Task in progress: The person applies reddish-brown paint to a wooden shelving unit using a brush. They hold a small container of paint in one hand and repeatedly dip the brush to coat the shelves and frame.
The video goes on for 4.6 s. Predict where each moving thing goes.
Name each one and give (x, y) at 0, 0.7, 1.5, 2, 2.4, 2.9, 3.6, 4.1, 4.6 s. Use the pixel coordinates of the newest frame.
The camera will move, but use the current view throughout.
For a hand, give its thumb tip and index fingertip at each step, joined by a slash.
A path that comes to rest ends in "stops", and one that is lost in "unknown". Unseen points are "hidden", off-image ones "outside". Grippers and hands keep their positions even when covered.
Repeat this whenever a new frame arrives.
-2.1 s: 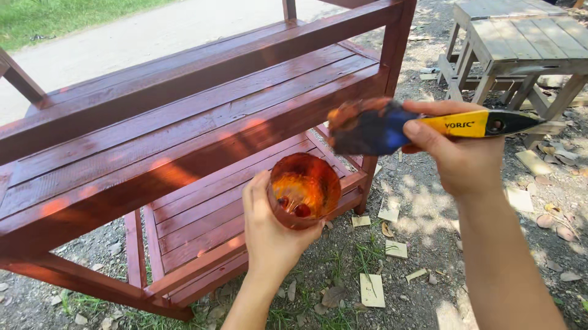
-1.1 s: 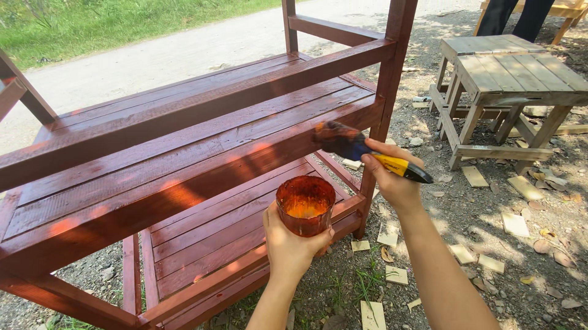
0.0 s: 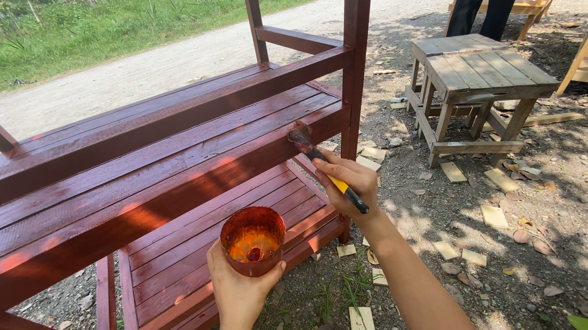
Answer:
paintbrush with yellow and black handle: (325, 168) (374, 138) (311, 179) (367, 141) (239, 218) (314, 185) (293, 187) (250, 200) (153, 230)
small red paint cup: (254, 240) (255, 239) (245, 251) (210, 268) (200, 272) (190, 280) (190, 281) (184, 288) (176, 289)
left hand: (280, 264)/(231, 234) (282, 264)/(231, 229) (276, 273)/(224, 245) (246, 284)/(190, 265) (235, 288)/(177, 272) (225, 294)/(168, 278) (225, 294)/(169, 280) (217, 303)/(157, 289) (205, 308)/(142, 296)
right hand: (326, 171)/(325, 162) (368, 140)/(368, 130) (306, 183)/(308, 171) (361, 139)/(367, 130) (236, 224)/(232, 213) (308, 188)/(308, 179) (289, 191)/(289, 178) (239, 207)/(238, 195) (151, 244)/(142, 232)

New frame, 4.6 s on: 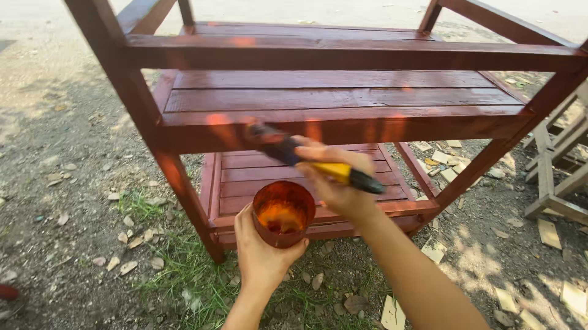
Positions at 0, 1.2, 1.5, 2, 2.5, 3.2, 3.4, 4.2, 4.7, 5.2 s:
paintbrush with yellow and black handle: (311, 159) (257, 168) (378, 165) (514, 169) (565, 207) (433, 239) (454, 239) (477, 183) (468, 202) (495, 185)
small red paint cup: (283, 214) (261, 210) (284, 199) (389, 204) (428, 228) (426, 235) (417, 231) (418, 220) (407, 220) (398, 222)
left hand: (301, 241)/(255, 204) (284, 231)/(236, 201) (306, 222)/(259, 187) (407, 236)/(372, 183) (440, 261)/(413, 205) (419, 262)/(410, 211) (417, 259)/(402, 209) (423, 249)/(395, 201) (413, 250)/(386, 200) (404, 250)/(376, 203)
right hand: (302, 169)/(304, 156) (252, 169)/(245, 161) (368, 166)/(375, 155) (504, 166)/(521, 158) (563, 196)/(581, 192) (420, 248)/(422, 231) (441, 247)/(442, 223) (468, 194)/(468, 179) (462, 209)/(457, 194) (487, 188)/(490, 177)

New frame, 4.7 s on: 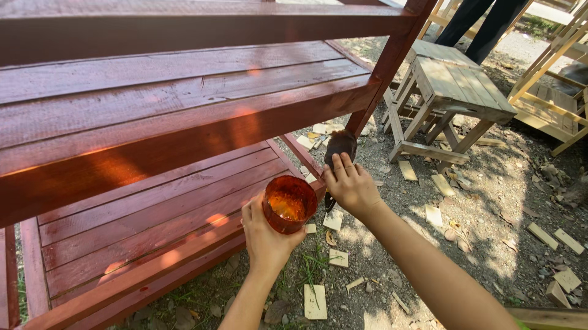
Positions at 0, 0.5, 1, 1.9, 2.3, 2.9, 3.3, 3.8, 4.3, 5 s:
paintbrush with yellow and black handle: (337, 168) (352, 147) (342, 170) (376, 154) (335, 192) (278, 218) (292, 202) (303, 192) (216, 235) (286, 202)
small red paint cup: (289, 204) (280, 210) (278, 214) (299, 213) (266, 245) (215, 282) (193, 300) (160, 322) (171, 319) (193, 304)
left hand: (302, 232)/(264, 191) (293, 237)/(254, 198) (291, 242)/(250, 203) (313, 239)/(275, 198) (281, 271)/(242, 228) (236, 304)/(182, 269) (217, 315)/(155, 289) outside/(113, 316) outside/(115, 316) (218, 319)/(134, 304)
right hand: (335, 176)/(327, 162) (347, 152)/(347, 141) (336, 173)/(336, 163) (371, 154)/(369, 148) (329, 195)/(328, 187) (276, 224)/(272, 214) (288, 207)/(287, 196) (295, 192)/(297, 183) (210, 242)/(208, 230) (281, 205)/(280, 197)

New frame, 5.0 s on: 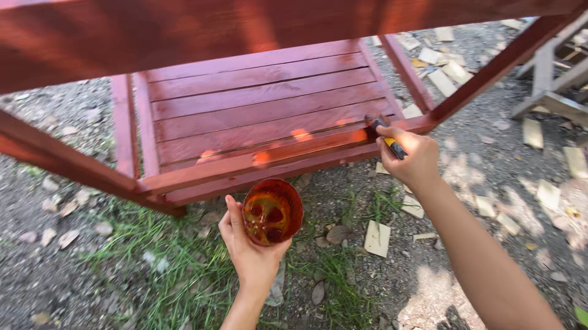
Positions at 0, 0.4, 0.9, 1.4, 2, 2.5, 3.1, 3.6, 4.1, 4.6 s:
paintbrush with yellow and black handle: (386, 137) (212, 165) (320, 130) (296, 140) (242, 155) (224, 168) (217, 198) (229, 199) stops
small red paint cup: (272, 212) (185, 213) (186, 225) (180, 221) (176, 222) (168, 225) (159, 228) (155, 232) (151, 236) (165, 228)
left hand: (291, 232)/(224, 196) (217, 221)/(126, 217) (215, 233)/(129, 228) (209, 229)/(122, 227) (205, 227)/(122, 230) (200, 230)/(113, 238) (192, 233)/(102, 244) (189, 235)/(99, 248) (188, 237)/(95, 251) (198, 229)/(111, 240)
right hand: (379, 139)/(381, 129) (202, 167)/(202, 157) (310, 131)/(310, 122) (286, 144)/(289, 134) (234, 156)/(233, 146) (219, 170)/(217, 158) (227, 204)/(204, 199) (233, 201)/(215, 196) (233, 195)/(219, 189) (233, 201)/(217, 193)

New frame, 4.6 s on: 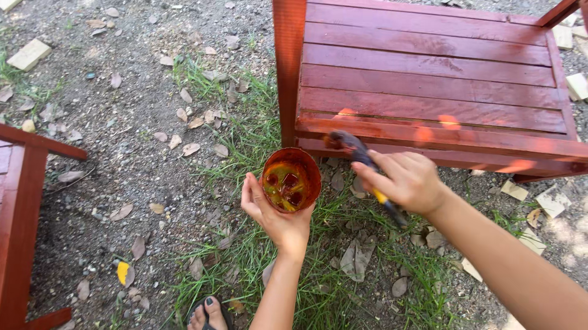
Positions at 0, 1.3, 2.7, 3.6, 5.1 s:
paintbrush with yellow and black handle: (367, 174) (434, 181) (443, 213) (530, 231) (525, 212)
small red paint cup: (290, 181) (343, 177) (308, 201) (339, 203) (429, 209)
left hand: (314, 192)/(248, 175) (360, 198)/(304, 161) (323, 218)/(276, 188) (353, 224)/(310, 183) (437, 236)/(414, 181)
right hand: (365, 177)/(358, 165) (431, 177)/(429, 157) (447, 206)/(460, 197) (530, 219)/(553, 220) (531, 203)/(544, 199)

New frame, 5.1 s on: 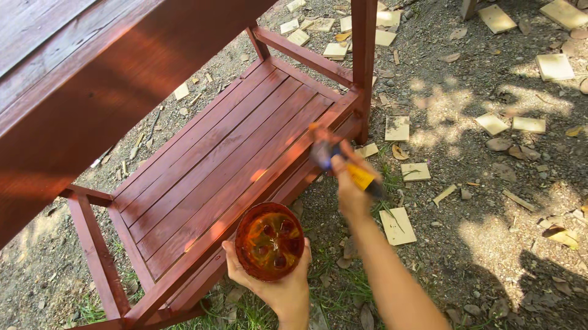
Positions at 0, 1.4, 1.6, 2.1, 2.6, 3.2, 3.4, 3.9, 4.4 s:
paintbrush with yellow and black handle: (345, 162) (395, 118) (371, 148) (414, 104) (287, 177) (326, 120) (226, 227) (297, 150) (175, 244)
small red paint cup: (270, 241) (276, 225) (273, 226) (263, 236) (231, 278) (200, 311) (198, 316) (198, 323) outside
left hand: (308, 245)/(226, 245) (315, 230)/(232, 228) (312, 228)/(228, 231) (303, 237)/(219, 242) (268, 273)/(181, 295) (238, 299)/outside (233, 305)/outside (231, 309)/outside (203, 321)/outside
right hand: (337, 156)/(345, 143) (405, 101)/(407, 93) (376, 134)/(382, 125) (415, 89)/(424, 78) (276, 173)/(269, 155) (316, 115)/(318, 99) (214, 225)/(207, 205) (281, 148)/(283, 131) (153, 253)/(158, 234)

